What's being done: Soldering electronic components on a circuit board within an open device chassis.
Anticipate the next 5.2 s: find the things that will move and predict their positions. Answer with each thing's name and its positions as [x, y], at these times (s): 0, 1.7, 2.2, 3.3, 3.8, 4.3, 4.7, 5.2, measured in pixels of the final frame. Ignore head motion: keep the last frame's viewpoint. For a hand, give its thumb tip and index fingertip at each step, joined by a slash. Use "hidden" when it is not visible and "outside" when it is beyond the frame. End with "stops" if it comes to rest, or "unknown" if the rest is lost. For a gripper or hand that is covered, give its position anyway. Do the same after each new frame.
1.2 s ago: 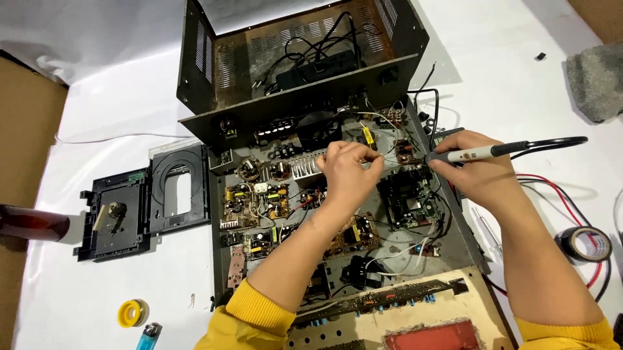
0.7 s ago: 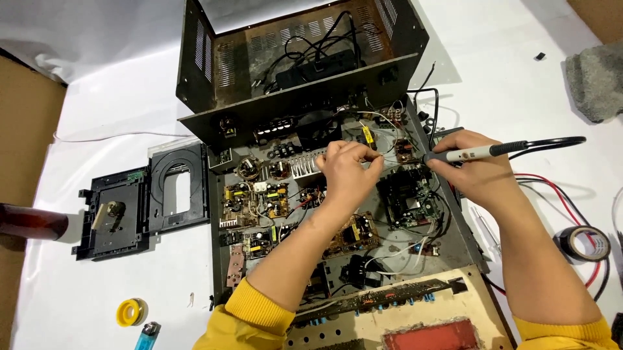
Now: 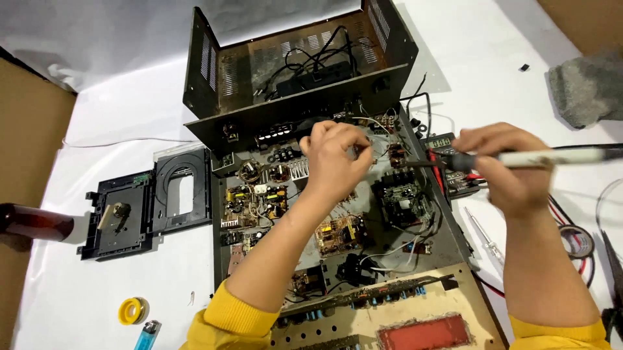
white and gray soldering iron: [511, 160] hidden [565, 199] [418, 138] [415, 140] [415, 140] [413, 142] [411, 145]
small coil of solder wire: [356, 151] [329, 173] hidden [331, 160] [333, 163] [335, 165] stops
left hand: [367, 146]/[367, 151] [353, 154]/[351, 162] [342, 136]/[341, 139] [338, 157]/[341, 161] [342, 159]/[343, 163] [343, 160]/[345, 164] [345, 162]/[345, 164] [341, 165]/[343, 170]

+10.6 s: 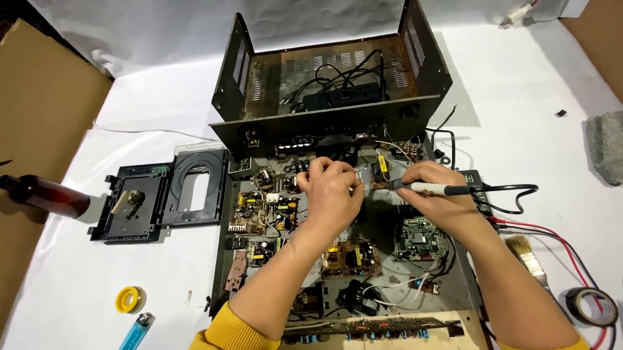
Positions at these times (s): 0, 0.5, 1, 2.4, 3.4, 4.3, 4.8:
white and gray soldering iron: [424, 188] [425, 188] [424, 188] [428, 187] [442, 172] [435, 173] [456, 171]
small coil of solder wire: [351, 189] [351, 190] [351, 190] [343, 182] [379, 181] [385, 181] [317, 182]
left hand: [355, 184]/[355, 193] [355, 184]/[355, 192] [356, 184]/[356, 193] [351, 177]/[352, 182] [385, 174]/[384, 182] [387, 175]/[387, 181] [327, 173]/[329, 180]
right hand: [401, 189]/[403, 183] [402, 187]/[403, 182] [401, 187]/[402, 181] [403, 184]/[405, 178] [422, 174]/[423, 168] [417, 172]/[418, 167] [426, 173]/[429, 165]

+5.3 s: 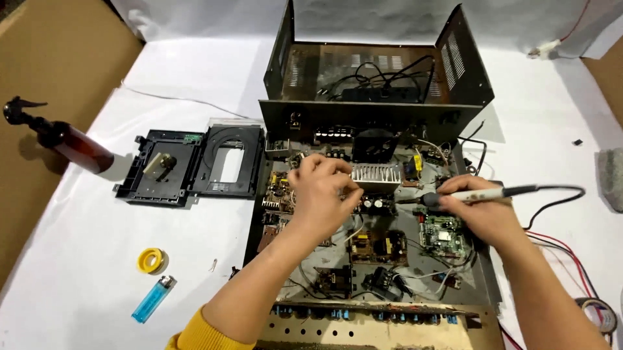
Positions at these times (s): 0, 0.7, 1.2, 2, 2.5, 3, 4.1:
white and gray soldering iron: [469, 196] [455, 207] [450, 207] [445, 208] [443, 207] [451, 206] [432, 209]
small coil of solder wire: [343, 195] [370, 195] [371, 199] [369, 198] [370, 198] [364, 192] [366, 194]
left hand: [364, 190]/[357, 192] [374, 192]/[374, 196] [375, 196]/[375, 200] [373, 195]/[373, 198] stops
right hand: [439, 202]/[440, 196] [431, 200]/[432, 197] [425, 204]/[428, 201] [423, 203]/[423, 202] [422, 203]/[421, 200] [426, 204]/[426, 200] [409, 201]/[407, 199]

